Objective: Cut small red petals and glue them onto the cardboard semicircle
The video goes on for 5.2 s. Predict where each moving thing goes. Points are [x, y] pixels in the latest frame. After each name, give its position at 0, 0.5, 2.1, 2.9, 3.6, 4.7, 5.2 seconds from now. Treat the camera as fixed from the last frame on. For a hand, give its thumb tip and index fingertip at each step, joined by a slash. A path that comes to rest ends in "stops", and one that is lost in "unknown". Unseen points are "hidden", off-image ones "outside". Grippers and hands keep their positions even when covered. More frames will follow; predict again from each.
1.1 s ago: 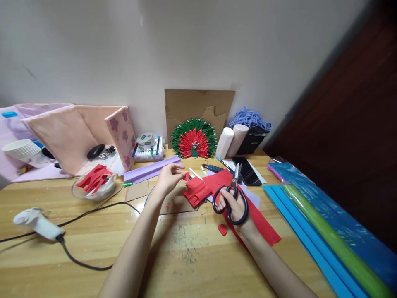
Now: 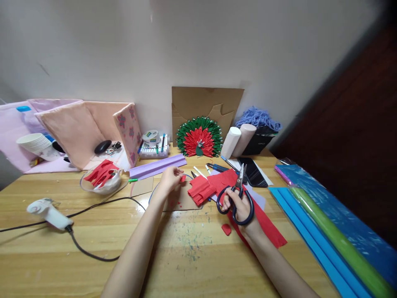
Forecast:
black-handled scissors: [237, 196] [237, 197] [239, 191] [228, 197] [223, 204] hidden [220, 204]
small red paper petal: [226, 229] [226, 229] [217, 186] [219, 178] [217, 175] [214, 175] [214, 174]
left hand: [181, 178]/[183, 173] [181, 177]/[183, 173] [212, 182]/[211, 181] [219, 176]/[217, 178] [217, 174]/[215, 176] [212, 171]/[211, 174] [213, 172]/[212, 176]
right hand: [226, 188]/[228, 197] [226, 187]/[228, 198] [225, 187]/[225, 191] [232, 188]/[214, 201] [228, 196]/[212, 209] unknown

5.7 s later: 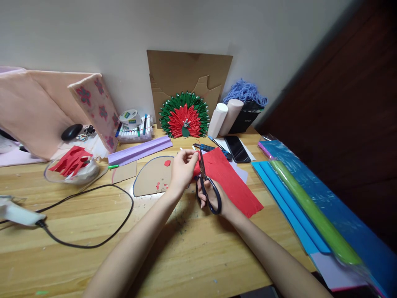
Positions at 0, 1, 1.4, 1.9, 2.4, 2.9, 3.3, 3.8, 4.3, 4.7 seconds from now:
black-handled scissors: [205, 181] [204, 180] [204, 180] [204, 182] [206, 180] [218, 172] [219, 172] [222, 171] [207, 182] [206, 183]
small red paper petal: [198, 155] [196, 154] [194, 154] [195, 156] [195, 158] [206, 170] [206, 168] [209, 168] [198, 156] [197, 156]
left hand: [199, 153]/[198, 154] [195, 150]/[195, 154] [194, 151]/[195, 155] [195, 154]/[196, 159] [197, 154]/[196, 160] [208, 171]/[208, 172] [208, 168]/[207, 164] [210, 167]/[207, 160] [200, 159]/[197, 150] [198, 158]/[195, 150]
right hand: [203, 179]/[198, 189] [199, 182]/[199, 189] [199, 183]/[200, 190] [203, 182]/[198, 190] [205, 178]/[201, 188] [209, 168]/[209, 173] [208, 169]/[209, 173] [213, 165]/[212, 170] [220, 178]/[199, 191] [216, 180]/[199, 192]

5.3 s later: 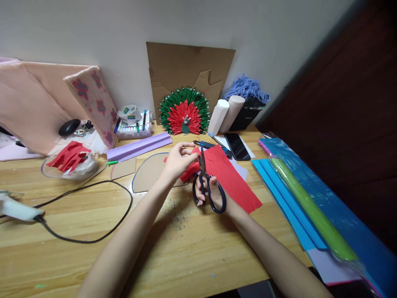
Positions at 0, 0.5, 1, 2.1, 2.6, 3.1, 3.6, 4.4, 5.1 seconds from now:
black-handled scissors: [205, 179] [205, 179] [204, 178] [204, 178] [203, 178] [202, 180] [203, 178] [207, 177] [216, 169]
small red paper petal: [197, 152] [196, 151] [195, 150] [196, 152] [193, 150] [194, 151] [194, 153] [162, 161] [161, 158]
left hand: [198, 155]/[195, 147] [195, 155]/[193, 145] [196, 150]/[191, 144] [196, 155]/[192, 145] [195, 151]/[189, 142] [196, 153]/[190, 143] [195, 155]/[191, 145] [164, 158]/[162, 155] [189, 174]/[184, 168]
right hand: [215, 178]/[198, 189] [209, 179]/[199, 188] [205, 180]/[198, 188] [206, 180]/[198, 189] [204, 181]/[197, 189] [209, 182]/[197, 191] [203, 182]/[197, 190] [206, 175]/[202, 186] [211, 165]/[210, 177]

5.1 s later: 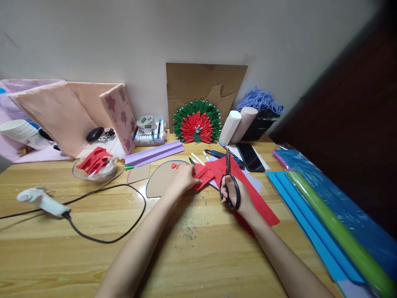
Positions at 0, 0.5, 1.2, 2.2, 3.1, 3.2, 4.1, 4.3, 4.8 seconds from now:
black-handled scissors: [229, 179] [232, 177] [246, 180] stops
folded red paper strip: [202, 175] [201, 161] [214, 173] [217, 170] [217, 176] stops
left hand: [201, 182]/[196, 176] [197, 161]/[198, 163] [209, 165]/[209, 157] [210, 167]/[206, 153] [213, 171]/[214, 164] [211, 173]/[214, 165] [220, 176]/[219, 169] [218, 175]/[218, 168] [221, 177]/[219, 169]
right hand: [225, 175]/[223, 186] [234, 177]/[238, 177] [225, 182]/[222, 184] [227, 172]/[227, 170] [225, 171]/[225, 175] [225, 170]/[225, 174] [225, 172]/[228, 168] [225, 172]/[227, 168] [224, 173]/[226, 171]

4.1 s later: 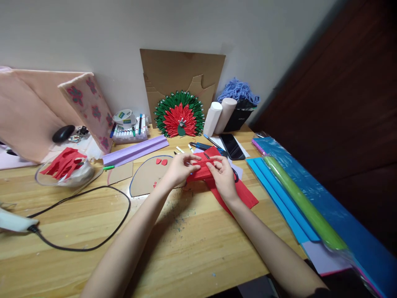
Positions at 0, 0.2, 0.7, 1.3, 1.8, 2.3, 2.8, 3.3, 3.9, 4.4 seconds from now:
folded red paper strip: [200, 167] [201, 168] [199, 168] [198, 170] [202, 168] [201, 177] [203, 170] [202, 172] [203, 172] [209, 164]
left hand: [203, 168]/[202, 161] [201, 167]/[201, 160] [204, 168]/[202, 161] [203, 171]/[201, 170] [200, 160]/[197, 161] [203, 176]/[194, 179] [203, 166]/[194, 173] [206, 180]/[202, 179] [206, 171]/[202, 176] [198, 161]/[199, 163]
right hand: [208, 163]/[210, 160] [208, 163]/[210, 159] [207, 164]/[209, 162] [204, 167]/[205, 168] [203, 168]/[203, 162] [203, 170]/[203, 170] [205, 167]/[206, 166] [205, 168]/[206, 167] [206, 166]/[208, 167] [206, 166]/[203, 163]

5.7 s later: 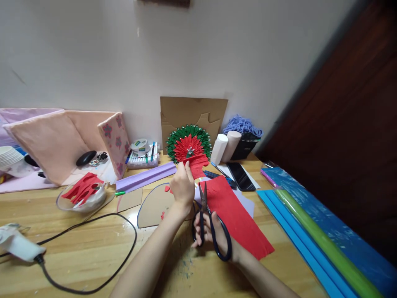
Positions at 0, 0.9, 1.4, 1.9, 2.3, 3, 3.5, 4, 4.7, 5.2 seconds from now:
black-handled scissors: [207, 218] [215, 210] [214, 211] [211, 211] [213, 211] [211, 212] [212, 213] [211, 214] [206, 227] [206, 234]
folded red paper strip: [196, 165] [210, 176] [209, 175] [207, 175] [209, 178] [207, 179] [207, 181] [203, 183] [189, 202] [186, 212]
left hand: [187, 165]/[188, 170] [202, 174]/[201, 180] [201, 173]/[199, 179] [199, 169]/[198, 173] [201, 172]/[200, 178] [199, 170]/[198, 175] [200, 172]/[199, 178] [200, 174]/[196, 183] [194, 191]/[193, 196] [193, 200]/[194, 201]
right hand: [214, 209]/[197, 223] [222, 203]/[196, 210] [219, 212]/[201, 219] [211, 211]/[202, 218] [219, 208]/[205, 218] [208, 210]/[206, 218] [218, 212]/[207, 222] [217, 215]/[207, 226] [214, 236]/[211, 243] [213, 246]/[212, 247]

